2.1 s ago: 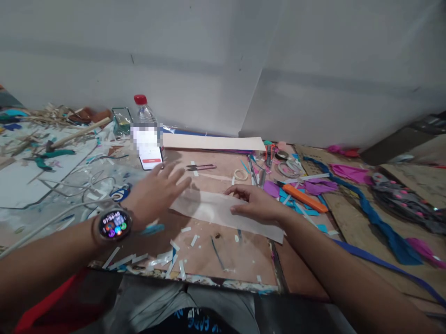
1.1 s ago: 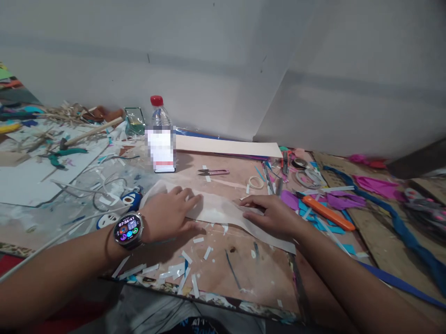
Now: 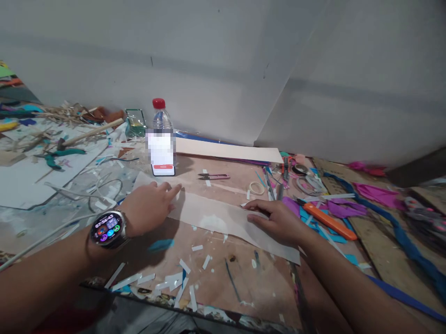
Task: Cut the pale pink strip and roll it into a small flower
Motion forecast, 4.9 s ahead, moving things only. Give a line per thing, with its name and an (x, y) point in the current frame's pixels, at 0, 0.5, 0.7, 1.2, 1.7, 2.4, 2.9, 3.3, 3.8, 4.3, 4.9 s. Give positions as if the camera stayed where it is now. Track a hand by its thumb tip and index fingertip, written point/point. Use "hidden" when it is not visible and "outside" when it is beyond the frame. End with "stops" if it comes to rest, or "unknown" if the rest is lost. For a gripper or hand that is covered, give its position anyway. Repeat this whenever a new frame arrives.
pale pink paper strip: (210, 214) (209, 217) (199, 208) (191, 208) (174, 201) stops
left hand: (172, 202)/(183, 186) (189, 213)/(196, 193) (213, 258)/(226, 223) (213, 270)/(209, 221) (232, 283)/(235, 229) (263, 278)/(250, 225) (261, 262)/(252, 221) (261, 262)/(252, 224) (260, 264)/(249, 229) (262, 262)/(254, 220) (261, 260)/(250, 223)
right hand: (251, 215)/(245, 210) (246, 218)/(239, 212) (239, 215)/(233, 209) (255, 224)/(252, 223) (238, 219)/(237, 214) (250, 213)/(250, 214) (251, 215)/(250, 216) (251, 217)/(248, 216) (248, 218)/(245, 219) (257, 218)/(243, 218) (261, 219)/(244, 216)

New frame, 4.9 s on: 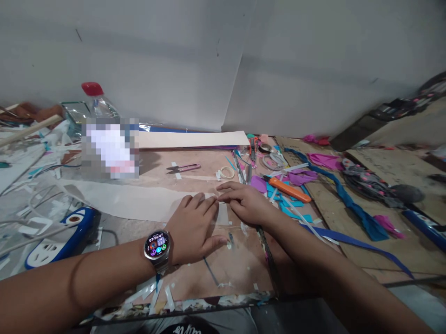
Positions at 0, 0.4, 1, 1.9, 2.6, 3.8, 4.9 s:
right hand: (232, 201)/(216, 202) (231, 200)/(212, 197) (222, 200)/(213, 197) (231, 204)/(215, 205) (232, 206)/(217, 208) (236, 203)/(221, 205) (239, 203)/(221, 201)

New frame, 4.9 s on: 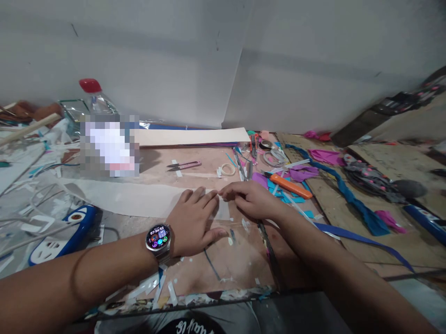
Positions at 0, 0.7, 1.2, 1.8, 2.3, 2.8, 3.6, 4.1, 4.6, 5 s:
left hand: (231, 233)/(222, 201) (231, 237)/(222, 203) (232, 237)/(222, 202) (232, 238)/(221, 205) (228, 231)/(221, 201) (227, 229)/(221, 203) (219, 222)/(217, 196) (220, 224)/(216, 196) (220, 224)/(214, 195) (221, 226)/(219, 201)
right hand: (240, 199)/(222, 197) (241, 201)/(226, 203) (240, 202)/(228, 204) (240, 198)/(227, 198) (235, 199)/(222, 196) (236, 201)/(220, 200) (242, 205)/(219, 208) (242, 203)/(220, 205) (241, 204)/(216, 204) (239, 199)/(219, 189)

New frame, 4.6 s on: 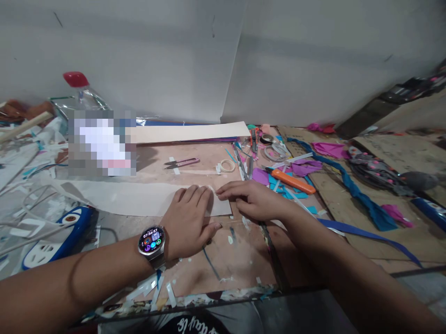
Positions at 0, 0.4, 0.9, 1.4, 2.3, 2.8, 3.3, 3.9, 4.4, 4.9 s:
right hand: (241, 202)/(215, 202) (239, 196)/(219, 186) (228, 196)/(214, 190) (228, 198)/(211, 194) (232, 199)/(218, 202) (235, 209)/(220, 214) (239, 209)/(227, 215) (239, 209)/(224, 211) stops

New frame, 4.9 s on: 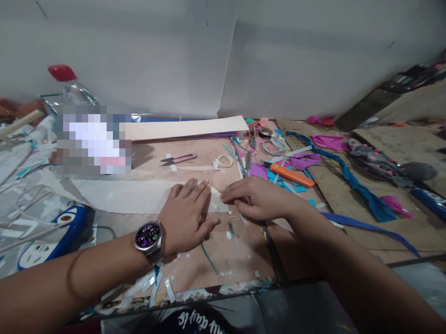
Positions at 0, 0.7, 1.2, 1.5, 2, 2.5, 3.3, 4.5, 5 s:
right hand: (239, 203)/(221, 206) (241, 201)/(231, 211) (238, 200)/(215, 201) (237, 201)/(215, 202) (238, 196)/(215, 194) (236, 200)/(215, 200) (233, 200)/(211, 195) (236, 196)/(218, 195) (237, 199)/(223, 205)

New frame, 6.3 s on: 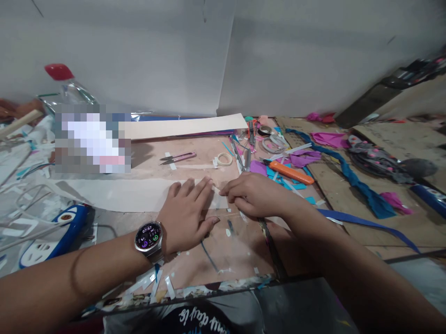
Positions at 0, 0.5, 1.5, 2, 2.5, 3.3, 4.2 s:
pale pink paper strip: (126, 195) (126, 196) (126, 196) (126, 195) (128, 195) (124, 195) (105, 194)
left hand: (218, 216)/(214, 184) (219, 218)/(217, 188) (218, 216)/(211, 185) (214, 211)/(206, 180) (208, 197)/(209, 178) (203, 178)/(209, 176) (201, 189)/(196, 190)
right hand: (237, 199)/(229, 206) (234, 192)/(221, 195) (231, 197)/(218, 200) (224, 188)/(221, 186) (221, 195)/(215, 190) (221, 195)/(212, 190) (221, 186)/(221, 188)

